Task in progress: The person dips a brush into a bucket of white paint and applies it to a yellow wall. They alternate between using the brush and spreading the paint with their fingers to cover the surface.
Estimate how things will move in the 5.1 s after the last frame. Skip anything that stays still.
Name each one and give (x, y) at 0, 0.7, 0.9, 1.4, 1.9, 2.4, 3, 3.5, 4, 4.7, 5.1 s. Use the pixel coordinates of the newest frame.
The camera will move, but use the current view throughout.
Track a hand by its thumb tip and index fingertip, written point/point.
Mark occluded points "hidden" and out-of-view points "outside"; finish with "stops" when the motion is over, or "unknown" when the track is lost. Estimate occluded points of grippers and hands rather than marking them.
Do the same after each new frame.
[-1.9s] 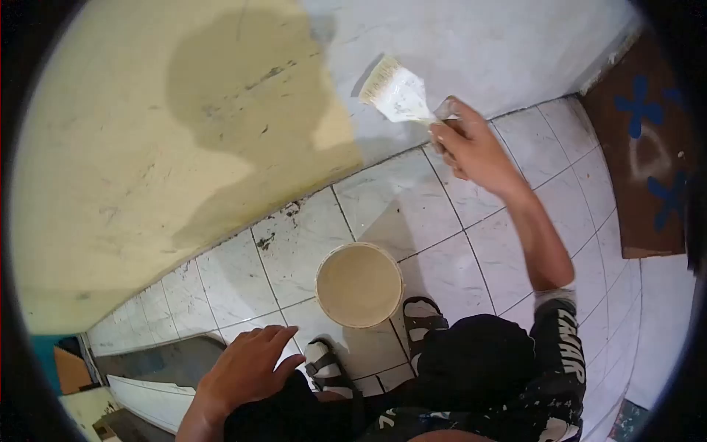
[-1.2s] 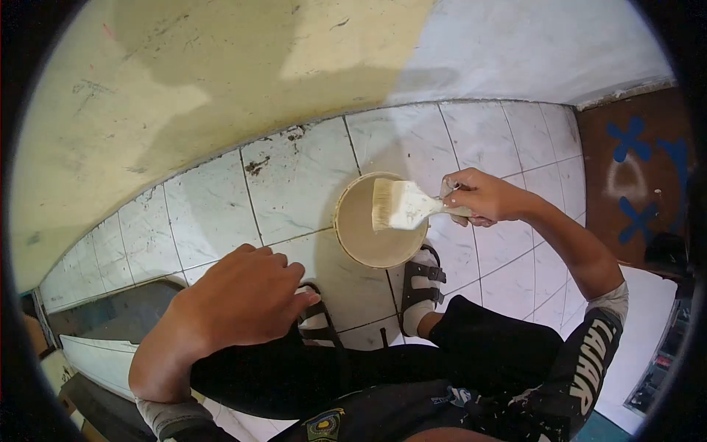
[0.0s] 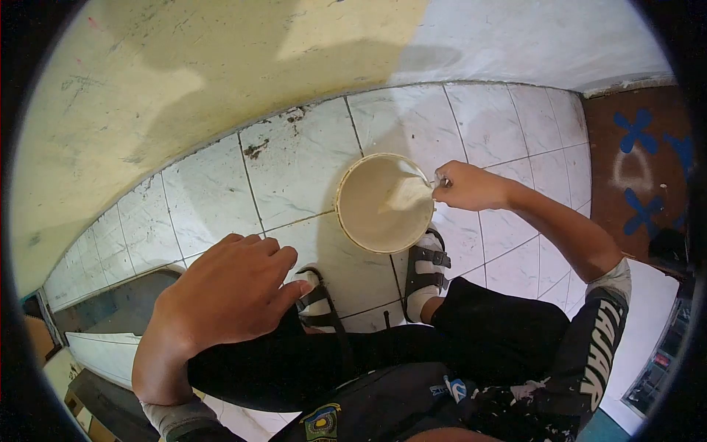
wide paint brush: (413, 191) (391, 203) (396, 197) (390, 228) (396, 239) (397, 237) (393, 229) (392, 223) (394, 215) (408, 216) (398, 212)
left hand: (301, 288)/(280, 276) (314, 285)/(291, 271) (351, 279)/(331, 275) (411, 274)/(405, 301) (405, 289)/(398, 310) (400, 286)/(393, 306) (400, 282)/(393, 301) (399, 275)/(395, 296) (388, 280)/(378, 294) (400, 282)/(386, 296) (388, 276)/(385, 284)
right hand: (438, 197)/(450, 203) (415, 204)/(422, 198) (423, 205)/(426, 214) (397, 257)/(384, 266) (418, 259)/(394, 217) (408, 244)/(383, 206) (420, 246)/(392, 202) (439, 226)/(411, 171) (466, 68)/(442, 85) (419, 56)/(376, 70) (460, 89)/(427, 104)

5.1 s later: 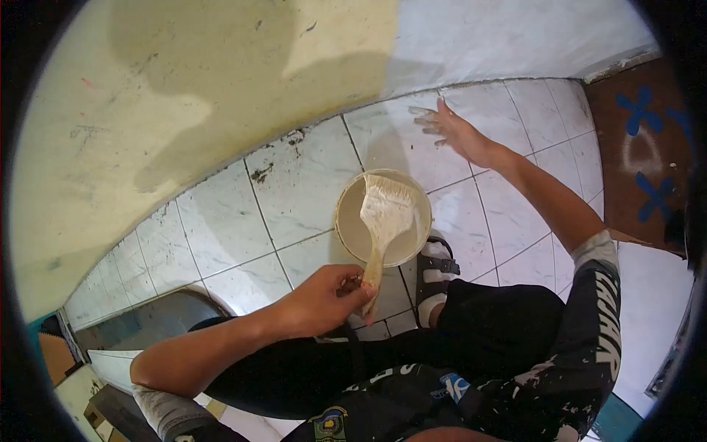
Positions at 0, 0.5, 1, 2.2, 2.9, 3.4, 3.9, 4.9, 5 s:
wide paint brush: (383, 228) (377, 226) (371, 216) (374, 219) (364, 210) (366, 207) (371, 210) (369, 218) (373, 221)
left hand: (376, 288)/(376, 296) (364, 264)/(368, 275) (370, 264)/(365, 277) (365, 271)/(355, 290) (353, 258)/(346, 278) (356, 261)/(349, 282) (361, 269)/(347, 287) (364, 269)/(350, 286) (367, 272)/(354, 289)
right hand: (440, 96)/(415, 115) (423, 197)/(403, 143) (408, 259)/(378, 196) (436, 229)/(378, 173) (430, 241)/(372, 191) (436, 164)/(411, 95) unknown

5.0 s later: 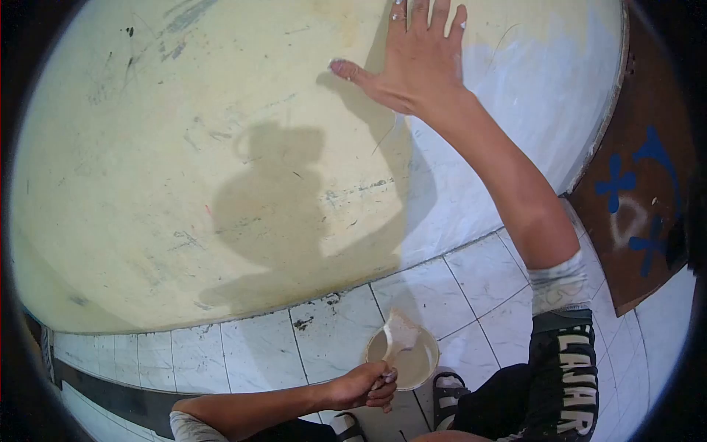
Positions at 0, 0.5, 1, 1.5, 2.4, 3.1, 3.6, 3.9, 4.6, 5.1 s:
wide paint brush: (395, 341) (390, 347) (387, 345) (385, 347) (382, 349) (383, 345) (384, 346) (386, 346) (388, 353) (393, 345)
left hand: (392, 372)/(383, 382) (383, 383)/(374, 394) (384, 377)/(376, 387) (384, 378)/(375, 391) (383, 382)/(372, 396) (385, 375)/(374, 391) (385, 382)/(374, 395) (388, 376)/(380, 392) (392, 382)/(381, 399) (393, 379)/(383, 393)
right hand: (341, 58)/outside (286, 105)/(328, 30) (260, 29)/outside (266, 139)/(250, 74) (339, 134)/(285, 109) (317, 181)/(292, 122) (332, 187)/(324, 113) (328, 185)/(331, 119) (359, 219)/(340, 181) (381, 210)/(367, 222)

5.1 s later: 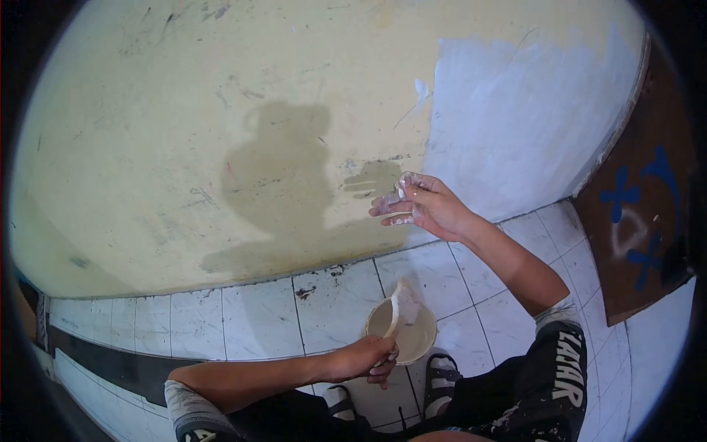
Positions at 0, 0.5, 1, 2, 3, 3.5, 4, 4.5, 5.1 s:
wide paint brush: (400, 313) (400, 309) (400, 309) (400, 310) (394, 304) (383, 292) (403, 315) (390, 327) (411, 322)
left hand: (397, 347)/(386, 360) (396, 341)/(387, 358) (396, 341)/(386, 357) (396, 341)/(385, 360) (393, 341)/(388, 356) (407, 339)/(403, 343) (380, 401)/(359, 390) (380, 401)/(360, 388) (379, 395)/(357, 384)
right hand: (402, 179)/(387, 190) (404, 194)/(399, 200) (401, 203)/(397, 207) (392, 216)/(396, 225) (411, 265)/(430, 269) (382, 319)/(379, 329) (422, 314)/(428, 307) (405, 337)/(393, 330) (429, 312)/(436, 310)

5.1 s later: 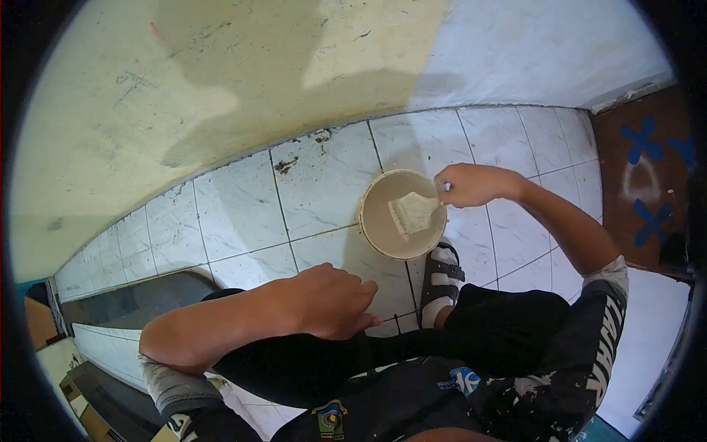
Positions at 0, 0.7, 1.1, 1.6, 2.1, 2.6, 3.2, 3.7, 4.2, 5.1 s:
wide paint brush: (419, 209) (457, 198) (463, 177) outside hidden hidden (437, 66) hidden (427, 77) outside
left hand: (379, 322)/(351, 301) (384, 315)/(352, 295) (382, 315)/(353, 296) (402, 322)/(374, 292) (376, 340)/(360, 304) (351, 345)/(338, 310) (373, 328)/(350, 295) (383, 322)/(358, 291) (377, 312)/(356, 285) (378, 306)/(353, 283)
right hand: (442, 200)/(450, 197) (486, 194)/(482, 198) (490, 176)/(484, 185) (599, 33)/(589, 21) outside unknown

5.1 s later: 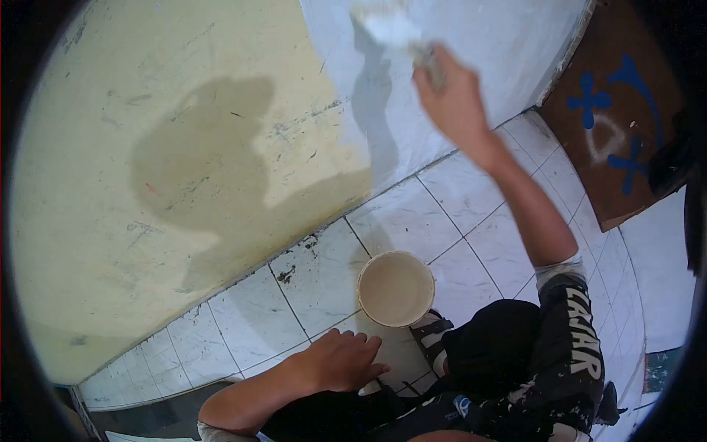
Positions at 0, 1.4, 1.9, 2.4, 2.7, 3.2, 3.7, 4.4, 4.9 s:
wide paint brush: (401, 34) (403, 183) (413, 200) (377, 196) (377, 148) (368, 132) (370, 186) (365, 176) (366, 196)
white paint bucket: (395, 288) (395, 288) (394, 288) (358, 313) (351, 316) stops
left hand: (387, 366)/(364, 355) (355, 329)/(344, 324) (363, 300)/(360, 306) (327, 331)/(324, 336) (313, 386)/(303, 387) (305, 400)/(304, 383) (283, 420)/(278, 400) (289, 371)/(283, 352) (284, 364)/(277, 349)
right hand: (415, 70)/(423, 54) (413, 200)/(411, 188) (422, 212)/(423, 206) (386, 211)/(388, 205) (391, 155)/(392, 148) (371, 164)/(378, 153) (378, 193)/(381, 184) (373, 202)/(373, 189) (374, 199)/(375, 191)

